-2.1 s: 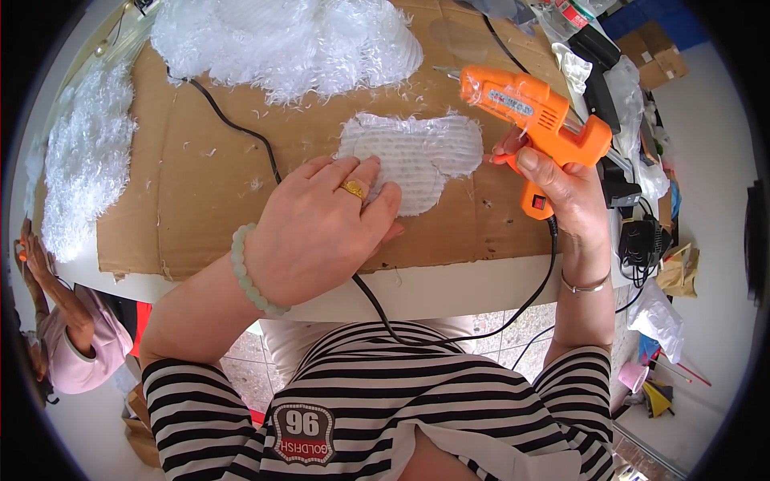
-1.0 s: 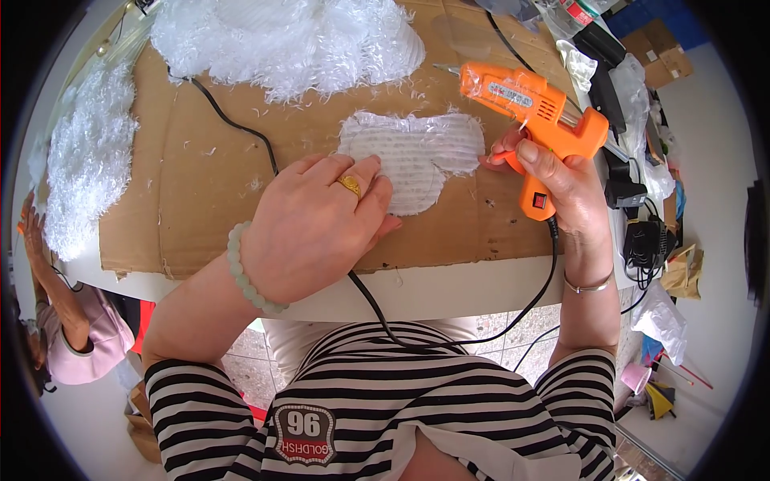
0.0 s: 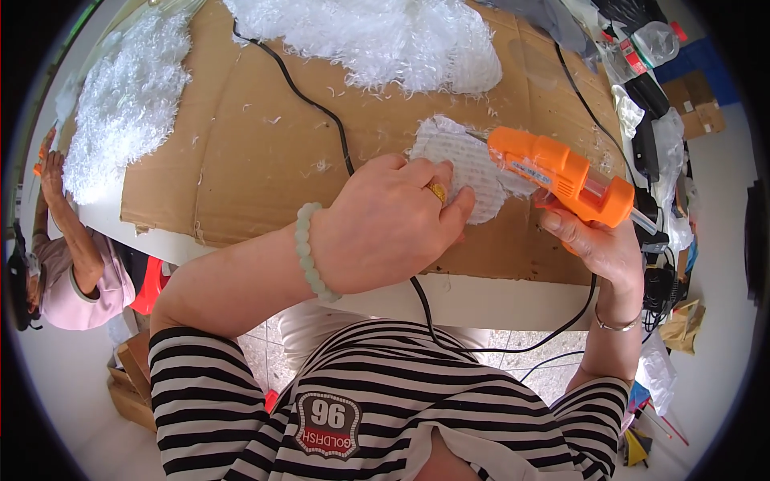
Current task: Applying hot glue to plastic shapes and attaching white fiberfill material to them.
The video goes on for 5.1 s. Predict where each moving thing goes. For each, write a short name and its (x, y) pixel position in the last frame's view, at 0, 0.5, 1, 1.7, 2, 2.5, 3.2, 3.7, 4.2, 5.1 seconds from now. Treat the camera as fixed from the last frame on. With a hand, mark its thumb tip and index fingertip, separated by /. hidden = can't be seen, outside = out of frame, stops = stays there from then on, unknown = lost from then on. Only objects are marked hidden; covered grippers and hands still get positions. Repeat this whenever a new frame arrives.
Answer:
orange hot glue gun: (561, 172) (543, 167) (573, 161) (547, 169) (537, 169) (539, 169) (570, 174) (565, 179) (576, 182) (591, 186)
left hand: (444, 227)/(457, 193) (439, 225)/(454, 194) (409, 187)/(446, 172) (427, 210)/(440, 193) (427, 212)/(430, 197) (429, 208)/(430, 198) (421, 210)/(434, 193) (425, 212)/(437, 193) (426, 211)/(438, 192) (415, 208)/(442, 191)
right hand: (538, 221)/(543, 189) (521, 207)/(526, 181) (568, 205)/(541, 190) (523, 210)/(530, 185) (516, 208)/(527, 183) (518, 203)/(531, 182) (551, 208)/(561, 196) (546, 216)/(553, 199) (556, 220)/(567, 195) (577, 217)/(584, 203)

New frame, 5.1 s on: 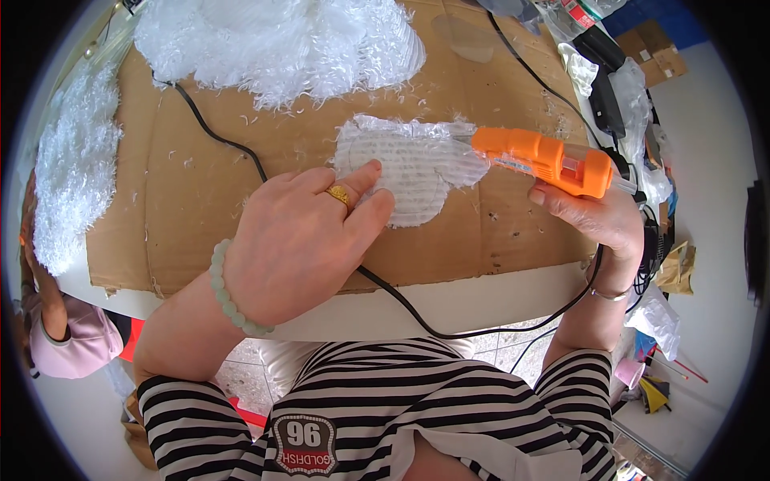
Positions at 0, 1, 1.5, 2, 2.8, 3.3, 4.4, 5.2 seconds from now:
orange hot glue gun: (547, 159) (561, 158) (576, 154) (612, 145) (518, 116) (517, 118) (538, 117) (553, 119)
left hand: (350, 223)/(372, 201) (351, 224)/(368, 201) (352, 226)/(365, 200) (354, 223)/(365, 199) (367, 204)/(367, 193) (361, 126)/(395, 107) (403, 156)/(455, 132) (429, 155)/(460, 150)
right hand: (536, 196)/(543, 178) (553, 185)/(559, 175) (562, 182)/(567, 170) (590, 177)/(597, 165) (511, 128)/(476, 139) (506, 125)/(472, 131) (525, 118)/(496, 118) (537, 107)/(514, 107)

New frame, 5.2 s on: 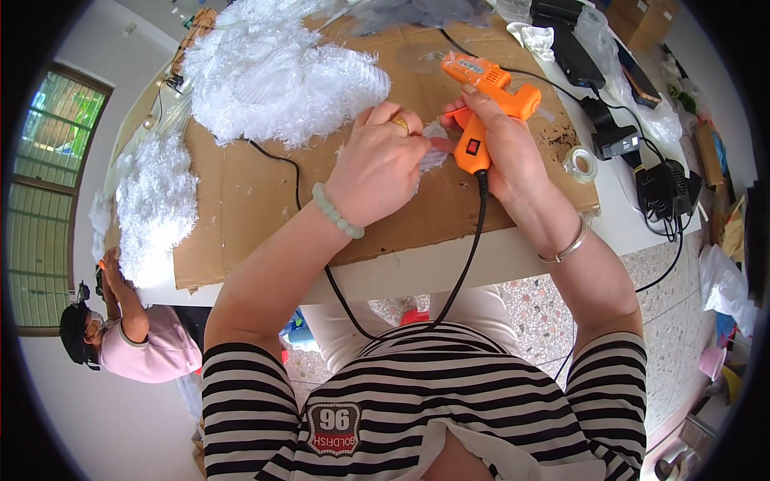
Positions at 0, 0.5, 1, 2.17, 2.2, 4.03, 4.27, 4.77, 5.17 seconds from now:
orange hot glue gun: (493, 91) (487, 90) (494, 86) (417, 150) (417, 150) (420, 158) (428, 163) (434, 133) (443, 102)
left hand: (403, 153)/(425, 142) (370, 139)/(382, 130) (404, 142)/(419, 137) (395, 256)/(384, 221) (396, 257)/(385, 221) (399, 249)/(382, 225) (398, 246)/(379, 224) (321, 213)/(319, 207) (335, 165)/(335, 162)
right hand: (472, 88)/(459, 96) (468, 89)/(455, 96) (473, 87)/(461, 94) (411, 187)/(419, 167) (410, 186)/(418, 167) (417, 188)/(431, 176) (426, 196)/(435, 179) (426, 163)/(441, 167) (434, 108)/(430, 132)

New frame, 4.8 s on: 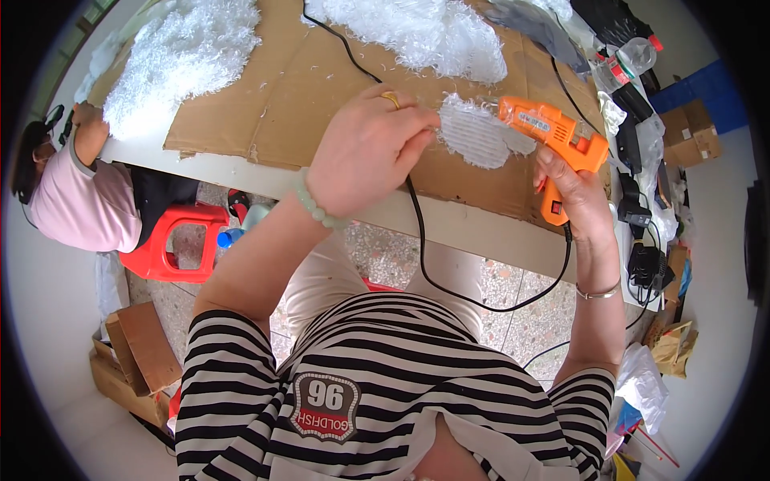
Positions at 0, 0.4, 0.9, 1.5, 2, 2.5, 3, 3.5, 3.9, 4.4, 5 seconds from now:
orange hot glue gun: (556, 132) (559, 115) (555, 119) (552, 120) (552, 121) (552, 120) (560, 130) (515, 148) (515, 151) (523, 161) (536, 173)
left hand: (428, 133)/(428, 127) (426, 104)/(426, 101) (448, 98)/(443, 100) (436, 97)/(441, 101) (441, 101)/(449, 108) (449, 93)/(466, 99) (428, 121)/(432, 120) (437, 123)/(436, 123) (441, 125)/(437, 122) (449, 122)/(439, 124) (455, 110)/(439, 113)
right hand: (544, 149)/(539, 158) (551, 115)/(534, 128) (545, 118)/(531, 127) (539, 118)/(526, 126) (540, 118)/(525, 124) (540, 118)/(526, 127) (550, 136)/(531, 132) (501, 171)/(501, 160) (502, 174)/(504, 168) (509, 184)/(513, 176) (523, 194)/(525, 185)

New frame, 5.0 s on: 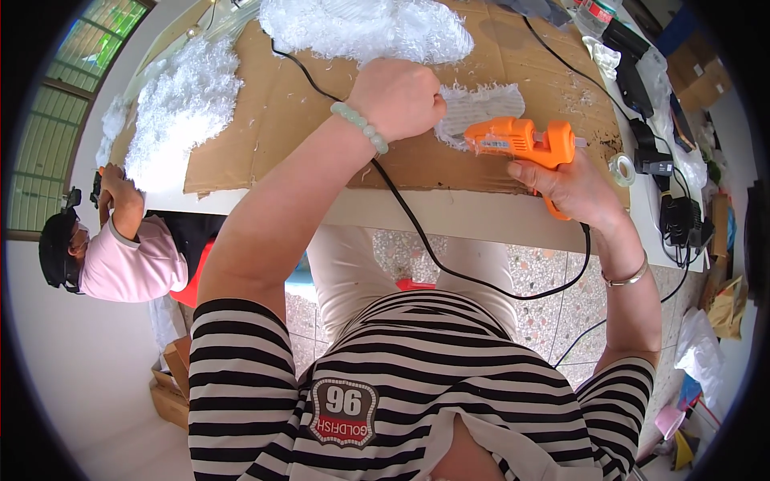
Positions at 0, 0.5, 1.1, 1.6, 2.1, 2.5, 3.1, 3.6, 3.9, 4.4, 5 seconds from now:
orange hot glue gun: (523, 141) (521, 130) (518, 134) (554, 145) (536, 145) (536, 146) (557, 157) (557, 162) (556, 165) (558, 166) (565, 143)
left hand: (428, 99)/(415, 106) (415, 140)/(418, 132) (437, 130)/(434, 126) (444, 119)/(447, 115) (445, 120)/(447, 125) (450, 134)/(443, 127) (451, 132)/(442, 132) (447, 127)/(439, 132) (447, 127)/(437, 130) (448, 128)/(438, 132) (444, 129)/(449, 125)
right hand: (512, 167)/(517, 157) (509, 158)/(514, 154) (507, 162)/(514, 150) (541, 170)/(543, 163) (524, 175)/(527, 160) (524, 175)/(527, 162) (541, 185)/(549, 172) (540, 190)/(549, 177) (541, 194)/(547, 182) (540, 194)/(549, 183) (549, 170)/(558, 161)

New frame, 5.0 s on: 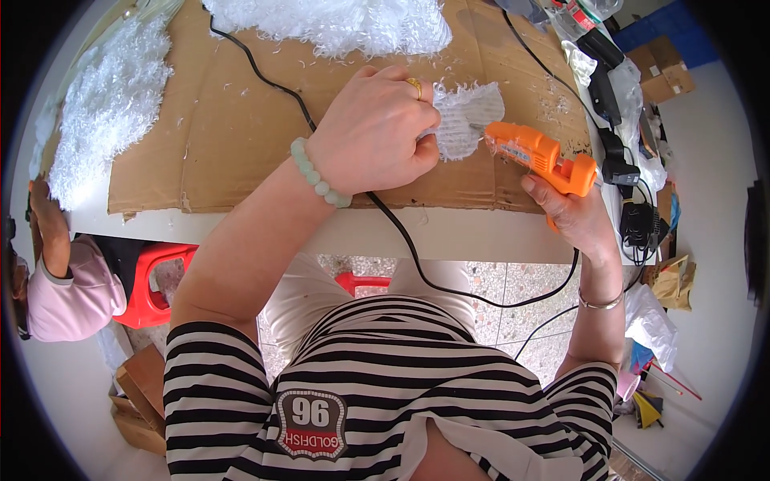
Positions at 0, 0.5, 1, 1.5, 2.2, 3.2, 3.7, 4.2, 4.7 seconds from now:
orange hot glue gun: (543, 154) (545, 156) (545, 162) (547, 170) (585, 140) (538, 73) (534, 70) (527, 67) (526, 66)
small white fluffy wing-shaped piece: (460, 115) (459, 117) (458, 117) (460, 118) (461, 117) (449, 105) (473, 106) (447, 91) (450, 89)
left hand: (415, 133)/(420, 127) (418, 135)/(407, 135) (419, 134)/(408, 135) (420, 134)/(412, 134) (429, 146)/(439, 120) (405, 112)/(420, 103) (449, 138)/(458, 136) (419, 95)/(424, 87) (426, 97)/(429, 96)
right hand: (525, 181)/(531, 170) (529, 186)/(530, 171) (528, 190)/(531, 178) (530, 199)/(536, 191) (578, 153)/(564, 171) (524, 64)/(507, 70) (521, 64)/(500, 68) (509, 64)/(491, 70) (511, 63)/(493, 69)

